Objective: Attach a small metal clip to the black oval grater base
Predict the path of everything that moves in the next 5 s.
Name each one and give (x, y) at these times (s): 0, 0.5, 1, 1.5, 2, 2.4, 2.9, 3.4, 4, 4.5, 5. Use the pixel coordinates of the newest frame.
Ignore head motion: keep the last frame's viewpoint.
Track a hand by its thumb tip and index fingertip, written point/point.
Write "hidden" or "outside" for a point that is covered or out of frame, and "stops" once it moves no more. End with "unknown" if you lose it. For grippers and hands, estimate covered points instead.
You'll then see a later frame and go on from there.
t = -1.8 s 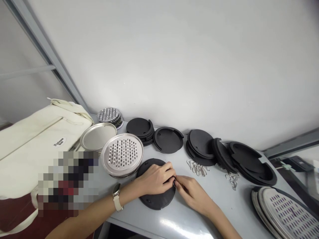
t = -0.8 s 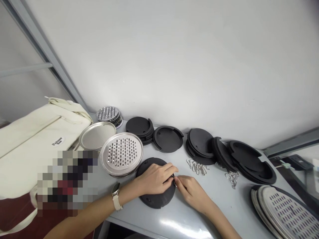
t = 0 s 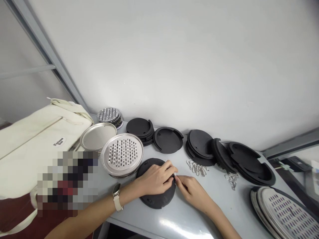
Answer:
small metal clip: (175, 175) (175, 175) (174, 177) (173, 175) (176, 175) (178, 172) (174, 182) (174, 185) (174, 185) (173, 183) (174, 182)
left hand: (171, 178)/(175, 174) (171, 178)/(174, 174) (171, 180)/(176, 176) (171, 180)/(177, 172) (170, 180)/(180, 176) (170, 172)/(166, 172) (169, 182)/(164, 185) (171, 193)/(174, 184) (171, 191)/(170, 186) stops
right hand: (176, 177)/(180, 191) (175, 178)/(182, 191) (176, 180)/(183, 192) (175, 178)/(179, 191) (176, 179)/(175, 184) (180, 178)/(178, 179) (175, 187)/(175, 196) (176, 189)/(179, 202) (175, 187)/(177, 200) (174, 187)/(176, 199) (174, 186)/(175, 198)

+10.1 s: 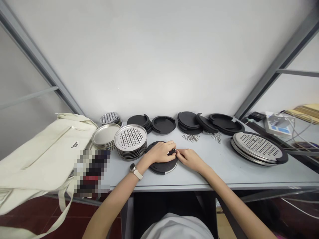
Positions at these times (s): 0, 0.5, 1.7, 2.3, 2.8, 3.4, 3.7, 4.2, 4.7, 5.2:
left hand: (174, 153)/(173, 152) (174, 153)/(173, 152) (175, 152)/(174, 152) (176, 154)/(179, 148) (175, 153)/(176, 151) stops

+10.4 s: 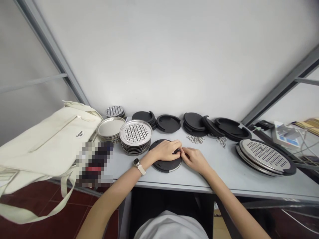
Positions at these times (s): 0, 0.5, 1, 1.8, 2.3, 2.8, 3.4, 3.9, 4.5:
small metal clip: (180, 149) (180, 149) (180, 149) (180, 148) (180, 148) (181, 147) (184, 143) (184, 145) (183, 145)
left hand: (179, 153)/(179, 151) (180, 153)/(179, 151) (180, 152)/(179, 150) (180, 151)/(179, 148) (179, 151)/(179, 149) (178, 150)/(180, 148) (178, 150)/(185, 144) (180, 154)/(181, 151) (180, 154)/(181, 151)
right hand: (181, 151)/(183, 157) (181, 151)/(181, 157) (181, 151)/(181, 156) (181, 149)/(182, 157) (181, 150)/(182, 157) (184, 148)/(184, 153) (188, 146)/(185, 148) (186, 147)/(185, 152) (184, 149)/(181, 151)

